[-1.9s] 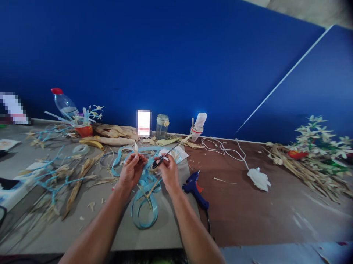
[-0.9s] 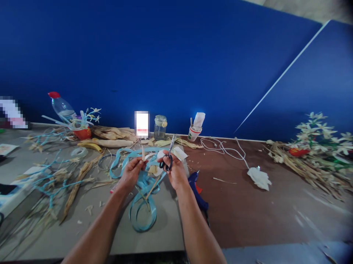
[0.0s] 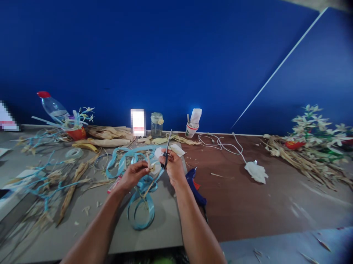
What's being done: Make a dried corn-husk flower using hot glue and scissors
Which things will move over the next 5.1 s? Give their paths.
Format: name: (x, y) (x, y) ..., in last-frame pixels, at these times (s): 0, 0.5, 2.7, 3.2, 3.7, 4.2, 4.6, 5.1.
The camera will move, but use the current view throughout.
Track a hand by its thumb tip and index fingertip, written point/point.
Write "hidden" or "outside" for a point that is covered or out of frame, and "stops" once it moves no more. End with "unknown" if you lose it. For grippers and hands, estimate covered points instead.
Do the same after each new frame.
black-handled scissors: (167, 153) (154, 164) (151, 169) (152, 170) (152, 171) (153, 171) (157, 167) (157, 163)
small pale corn-husk flower piece: (149, 164) (134, 153) hidden (131, 154) (132, 155) (132, 155) stops
left hand: (150, 169)/(151, 169) (135, 158)/(136, 157) unknown
right hand: (159, 156)/(162, 151) (150, 166)/(150, 171) (150, 174)/(146, 176) (150, 174)/(147, 177) (151, 177)/(148, 178) (151, 180)/(151, 180) (154, 170)/(154, 171) (153, 170)/(151, 165)

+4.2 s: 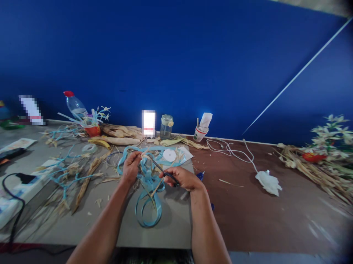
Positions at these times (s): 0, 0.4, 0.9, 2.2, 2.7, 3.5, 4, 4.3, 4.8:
black-handled scissors: (163, 171) (167, 167) (167, 163) (167, 171) (167, 173) (166, 175) (167, 177) (169, 174) (171, 164)
small pale corn-husk flower piece: (143, 154) (142, 154) (145, 156) (145, 158) (148, 160) (146, 163) (145, 165) (145, 164) (143, 155)
left hand: (141, 156)/(143, 155) (141, 156)/(143, 155) (145, 157)/(146, 158) (144, 159)/(146, 161) (146, 160)/(148, 163) (144, 162)/(145, 166) (144, 163)/(145, 167) (143, 162)/(144, 166) (143, 157)/(145, 156)
right hand: (162, 179)/(160, 179) (164, 169)/(164, 170) (163, 169)/(160, 165) (162, 178)/(160, 174) (162, 180)/(159, 178) (164, 185)/(161, 180) (164, 186)/(164, 184) (165, 183)/(163, 179) (166, 168)/(166, 165)

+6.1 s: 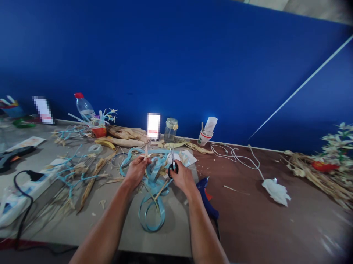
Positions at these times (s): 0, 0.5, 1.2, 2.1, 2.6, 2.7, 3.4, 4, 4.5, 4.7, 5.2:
black-handled scissors: (173, 163) (170, 164) (175, 162) (154, 169) (153, 171) (153, 172) (157, 178) stops
small pale corn-husk flower piece: (147, 154) (149, 154) (150, 154) (144, 149) (146, 151) (146, 151) (149, 152) (159, 161) (153, 154) (152, 154) (141, 150)
narrow corn-husk strip: hidden hidden hidden hidden hidden hidden hidden (166, 164) (158, 165) (156, 168) (157, 174)
left hand: (149, 158)/(148, 160) (150, 158)/(151, 161) (151, 159)/(151, 162) (146, 156)/(144, 157) (148, 157)/(147, 157) (148, 156)/(147, 157) (149, 157)/(149, 158) (161, 166)/(161, 167) (155, 161)/(155, 163) (153, 160)/(153, 162) (144, 155)/(144, 157)
right hand: (168, 170)/(172, 163) (167, 168)/(165, 163) (171, 166)/(174, 158) (156, 175)/(156, 168) (153, 184)/(153, 177) (153, 185)/(153, 179) (163, 169)/(162, 164) (169, 163)/(167, 168) (158, 170)/(158, 176) (157, 171)/(158, 177) (160, 171)/(161, 177)

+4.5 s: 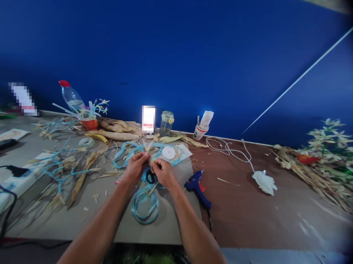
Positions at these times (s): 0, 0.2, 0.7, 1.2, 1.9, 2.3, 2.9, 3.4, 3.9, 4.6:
small pale corn-husk flower piece: (147, 148) (146, 148) (135, 144) (144, 146) (150, 155) (148, 151) (150, 156) (145, 157) (148, 160) (147, 159)
narrow corn-husk strip: (153, 159) (150, 162) (151, 168) (164, 154) (166, 154) (166, 154) (162, 157) (164, 158) (161, 163) (161, 164)
left hand: (149, 155)/(149, 157) (148, 154)/(148, 156) (138, 149)/(138, 152) (145, 153)/(145, 152) (150, 160)/(151, 160) (148, 158)/(149, 154) (149, 154)/(151, 155) (140, 148)/(142, 152) (142, 149)/(144, 153) (148, 154)/(150, 154)
right hand: (153, 164)/(153, 170) (152, 165)/(153, 171) (155, 165)/(155, 171) (165, 155)/(164, 162) (167, 154)/(167, 161) (167, 154)/(166, 161) (163, 156)/(161, 162) (164, 155)/(163, 159) (160, 158)/(159, 164) (153, 162)/(150, 164)

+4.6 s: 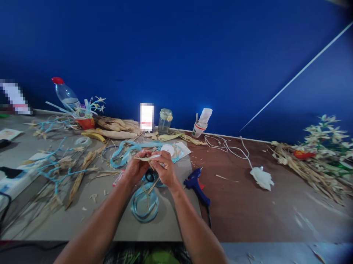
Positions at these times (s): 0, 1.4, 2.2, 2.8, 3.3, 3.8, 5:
narrow corn-husk strip: (160, 162) (167, 150) (150, 160) (148, 160) (159, 156) (151, 164) hidden
left hand: (147, 152)/(148, 153) (144, 151)/(142, 146) (148, 152)/(147, 156) (141, 149)/(141, 154) (129, 146)/(130, 147) (131, 149)/(133, 146) (142, 155)/(146, 153)
right hand: (152, 161)/(149, 162) (168, 153)/(167, 155) (152, 161)/(153, 168) (152, 163)/(153, 166) (160, 157)/(159, 160) (150, 165)/(149, 161) (157, 163)/(155, 163)

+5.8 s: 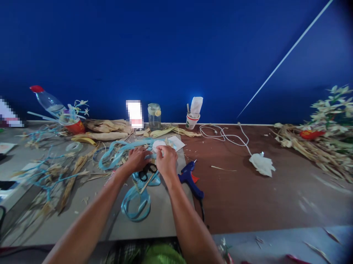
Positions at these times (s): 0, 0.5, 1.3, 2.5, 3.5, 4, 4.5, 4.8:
thin corn-husk strand: hidden (141, 148) (130, 155) (142, 146) (148, 153) (145, 153) (143, 152) (146, 152)
left hand: (148, 159)/(151, 154) (141, 152)/(140, 151) (112, 157)/(116, 154) (140, 154)/(139, 151) (144, 155)/(144, 157) (139, 151)/(140, 158) (137, 152)/(139, 155) (142, 157)/(144, 154)
right hand: (159, 151)/(156, 149) (154, 153)/(152, 148) (144, 163)/(140, 160) (144, 154)/(143, 152) (153, 150)/(153, 153) (151, 153)/(150, 155) (147, 153)/(146, 158) (150, 152)/(148, 157)

